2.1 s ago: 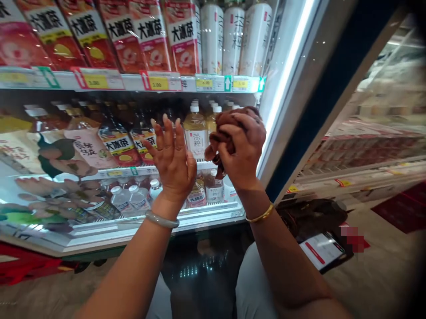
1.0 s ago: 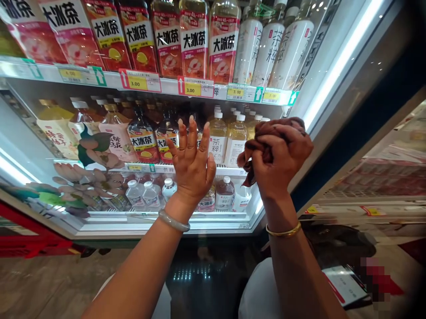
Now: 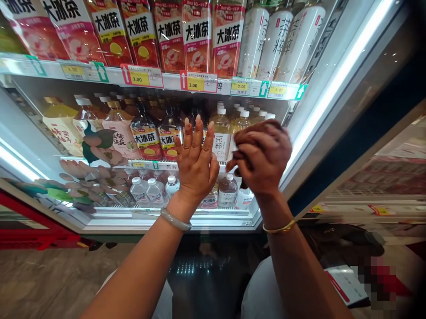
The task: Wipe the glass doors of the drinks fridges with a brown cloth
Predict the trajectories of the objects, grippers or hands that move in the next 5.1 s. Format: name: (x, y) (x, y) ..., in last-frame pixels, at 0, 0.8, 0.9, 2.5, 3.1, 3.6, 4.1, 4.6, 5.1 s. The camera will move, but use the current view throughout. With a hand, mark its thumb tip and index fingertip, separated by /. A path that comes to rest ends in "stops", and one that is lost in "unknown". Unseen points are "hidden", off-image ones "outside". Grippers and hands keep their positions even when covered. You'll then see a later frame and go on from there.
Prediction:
brown cloth: (256, 142) (270, 134) (271, 133) (283, 134) (263, 138) (278, 134) (266, 135) (238, 142) (234, 144)
left hand: (213, 157)/(213, 125) (211, 159)/(212, 127) (211, 159)/(213, 127) (211, 160)/(211, 130) stops

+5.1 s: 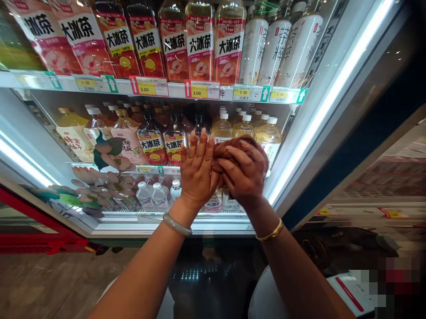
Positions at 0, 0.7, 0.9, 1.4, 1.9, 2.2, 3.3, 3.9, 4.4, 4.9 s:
brown cloth: (238, 149) (273, 139) (267, 139) (250, 135) (268, 131) (221, 152) (214, 135) (210, 134) (184, 159) (158, 149)
left hand: (215, 165)/(214, 138) (213, 165)/(211, 138) (213, 165)/(211, 137) (218, 164)/(212, 136) (216, 164)/(211, 134) (202, 160)/(195, 131) (166, 158)/(152, 127) (162, 159)/(144, 129) (155, 165)/(137, 135) (146, 167)/(124, 136)
right hand: (228, 165)/(224, 159) (262, 148)/(262, 140) (257, 150)/(259, 139) (241, 153)/(237, 140) (257, 144)/(256, 132) (215, 168)/(210, 161) (209, 146)/(205, 137) (208, 147)/(199, 137) (174, 182)/(157, 175) (152, 171)/(143, 165)

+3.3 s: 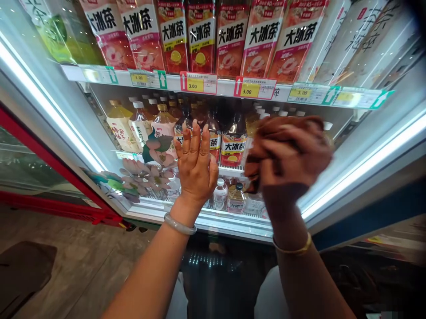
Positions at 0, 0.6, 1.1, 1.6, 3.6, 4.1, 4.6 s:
brown cloth: (276, 142) (272, 141) (229, 162) (208, 150) hidden hidden hidden
left hand: (211, 159)/(207, 128) (206, 160)/(202, 130) (198, 164)/(191, 135) (190, 166)/(180, 135) (142, 103)/(110, 35) outside unknown
right hand: (266, 154)/(264, 143) (264, 154)/(260, 144) (215, 183)/(203, 177) (201, 172)/(192, 165) unknown

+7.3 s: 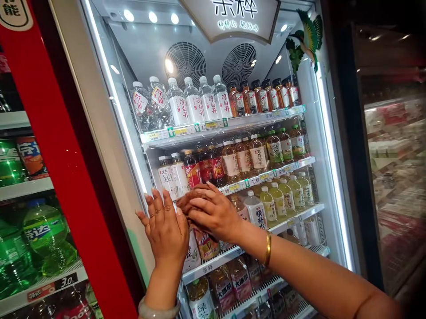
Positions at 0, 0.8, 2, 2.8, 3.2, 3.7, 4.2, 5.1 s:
brown cloth: (188, 201) (214, 149) (245, 146) (262, 109) (272, 106) (280, 106) (289, 113) (314, 111)
left hand: (179, 208)/(164, 189) (207, 163)/(198, 141) (227, 147)/(219, 123) (263, 121)/(255, 97) (270, 124)/(264, 101) (279, 123)/(271, 102) (286, 124)/(280, 104) (294, 137)/(298, 115)
right hand: (193, 215)/(189, 210) (214, 162)/(212, 155) (243, 149)/(237, 146) (261, 111)/(257, 97) (273, 108)/(270, 101) (280, 107)/(275, 100) (288, 110)/(285, 102) (310, 111)/(306, 105)

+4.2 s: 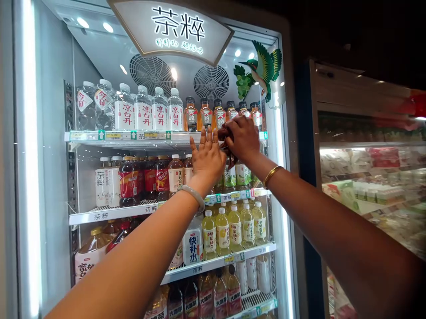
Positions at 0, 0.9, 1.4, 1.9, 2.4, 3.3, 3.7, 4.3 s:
brown cloth: (228, 140) (259, 143) (258, 159) (255, 166) (234, 167) (196, 186) (161, 206) (123, 234)
left hand: (220, 152)/(216, 130) (228, 167)/(233, 144) (231, 177)/(234, 154) (229, 184)/(231, 162) (212, 186)/(212, 164) (167, 196)/(164, 173) (143, 202)/(142, 177) (90, 241)/(80, 217)
right hand: (227, 137)/(225, 128) (255, 142)/(252, 135) (255, 160)/(252, 151) (249, 168)/(246, 158) (232, 168)/(230, 158) (192, 189)/(186, 180) (163, 209)/(151, 206) (123, 237)/(112, 228)

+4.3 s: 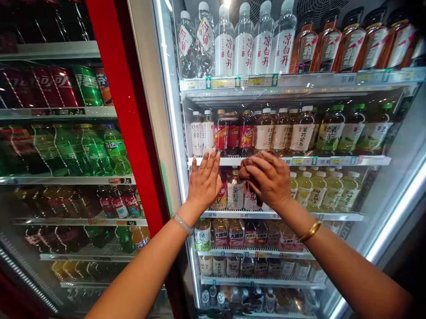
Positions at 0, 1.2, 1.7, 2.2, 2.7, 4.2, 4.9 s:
brown cloth: (250, 173) (178, 205) hidden hidden hidden hidden hidden
white-framed glass fridge door: (273, 173) (273, 173) (273, 173) (273, 173) (261, 199) hidden hidden
left hand: (217, 175)/(220, 154) (177, 219)/(167, 200) (178, 225)/(172, 207) (188, 222)/(183, 214) (159, 275)/(165, 261) unknown
right hand: (246, 175)/(242, 167) (178, 207)/(171, 203) (173, 214)/(166, 208) (174, 223)/(168, 218) (157, 280)/(148, 275) unknown

